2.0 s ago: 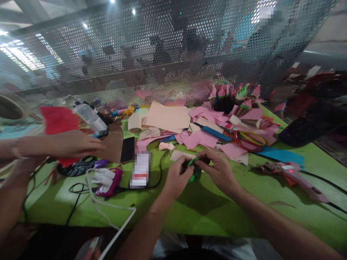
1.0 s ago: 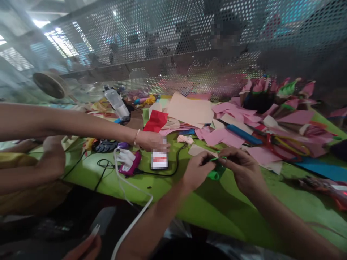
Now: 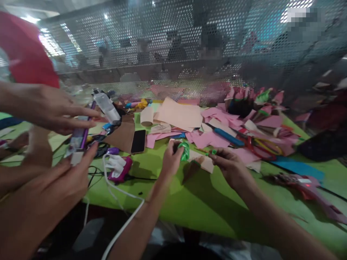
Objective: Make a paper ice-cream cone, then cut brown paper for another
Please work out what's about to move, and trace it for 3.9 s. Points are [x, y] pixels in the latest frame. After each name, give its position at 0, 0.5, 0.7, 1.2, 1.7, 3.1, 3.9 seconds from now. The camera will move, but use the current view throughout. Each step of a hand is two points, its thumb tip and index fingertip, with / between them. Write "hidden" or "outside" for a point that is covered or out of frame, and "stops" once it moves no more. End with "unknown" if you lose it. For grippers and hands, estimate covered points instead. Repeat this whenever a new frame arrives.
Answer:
crumpled green paper: [184, 151] [164, 146] [173, 145] stops
paper ice-cream cone: [193, 168] [193, 168] [193, 168] [193, 168] [193, 168] [193, 168] [197, 155]
small green paper strip: [214, 152] [205, 149] hidden hidden hidden hidden [195, 148]
left hand: [183, 147]/[182, 146] [184, 140]/[183, 131] [190, 134]/[200, 130] [187, 134]/[187, 124] [176, 132]/[183, 123] [192, 140]/[191, 136] [196, 157]/[196, 153]
right hand: [209, 156]/[212, 154] [209, 157]/[204, 151] [205, 160]/[196, 150] [200, 173]/[192, 151] [199, 176]/[190, 154] [209, 156]/[210, 160] [215, 153]/[215, 154]

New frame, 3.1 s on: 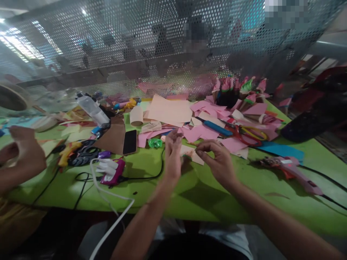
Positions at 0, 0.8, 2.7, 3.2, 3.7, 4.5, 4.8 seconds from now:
paper ice-cream cone: [187, 158] [185, 150] [190, 149] [184, 148] [181, 150] stops
small green paper strip: hidden [183, 144] [191, 150] [184, 149] stops
left hand: [179, 137]/[178, 132] [185, 153]/[186, 149] unknown
right hand: [197, 150]/[198, 153] [202, 146]/[202, 148] [198, 152]/[193, 150] [194, 157]/[186, 150] [194, 158]/[185, 148] [191, 161]/[182, 149] [193, 159]/[184, 150]

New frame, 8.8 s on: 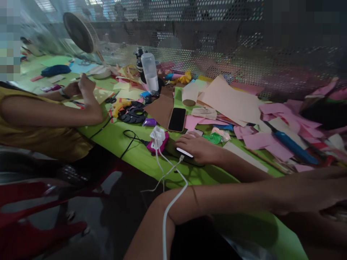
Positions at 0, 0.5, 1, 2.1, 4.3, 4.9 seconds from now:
paper ice-cream cone: hidden outside [276, 126] [279, 147] [281, 151] [285, 152]
small green paper strip: hidden outside [276, 127] [279, 150] [279, 152] [279, 154]
right hand: [190, 154]/[174, 149] [194, 152]/[177, 145] [244, 173]/[237, 175] [282, 154]/[279, 154] [281, 157]/[278, 158] [281, 159]/[277, 157]

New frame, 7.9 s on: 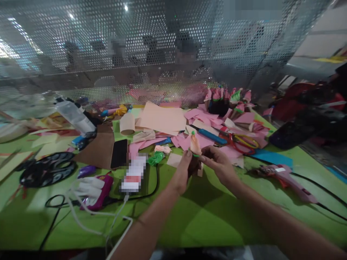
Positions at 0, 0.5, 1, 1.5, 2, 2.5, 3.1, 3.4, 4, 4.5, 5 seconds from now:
paper ice-cream cone: [195, 152] [195, 151] [195, 152] [196, 151] [197, 151] [197, 150] [196, 148] [197, 147] [198, 148] [197, 148] [189, 145]
small green paper strip: [195, 155] [195, 154] [195, 154] [194, 154] [195, 154] [195, 152] [195, 150] [196, 149] [196, 150] [195, 149] [188, 145]
left hand: [193, 149]/[197, 157] [191, 149]/[197, 158] [193, 151]/[196, 156] [196, 152]/[196, 154] [193, 152]/[196, 153] [193, 151]/[196, 154] [193, 153]/[191, 149] [194, 154]/[189, 150] [196, 155]/[190, 149] [196, 155]/[191, 149] [195, 155]/[188, 150]
right hand: [197, 156]/[201, 157] [196, 157]/[200, 156] [195, 157]/[199, 156] [196, 158]/[198, 156] [196, 157]/[198, 155] [197, 156]/[197, 154] [204, 151]/[204, 152] [202, 153]/[199, 151] [201, 153]/[202, 154] [201, 152]/[202, 153] [193, 169]/[188, 161]

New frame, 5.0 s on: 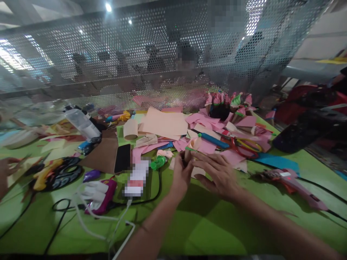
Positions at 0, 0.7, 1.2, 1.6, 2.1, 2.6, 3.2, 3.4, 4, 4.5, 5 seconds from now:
left hand: [197, 159]/[190, 155] [196, 160]/[190, 154] [197, 161]/[190, 155] [197, 160]/[190, 154] [197, 161]/[191, 155] [197, 161]/[191, 156] [196, 164]/[191, 156] [195, 165]/[190, 157] stops

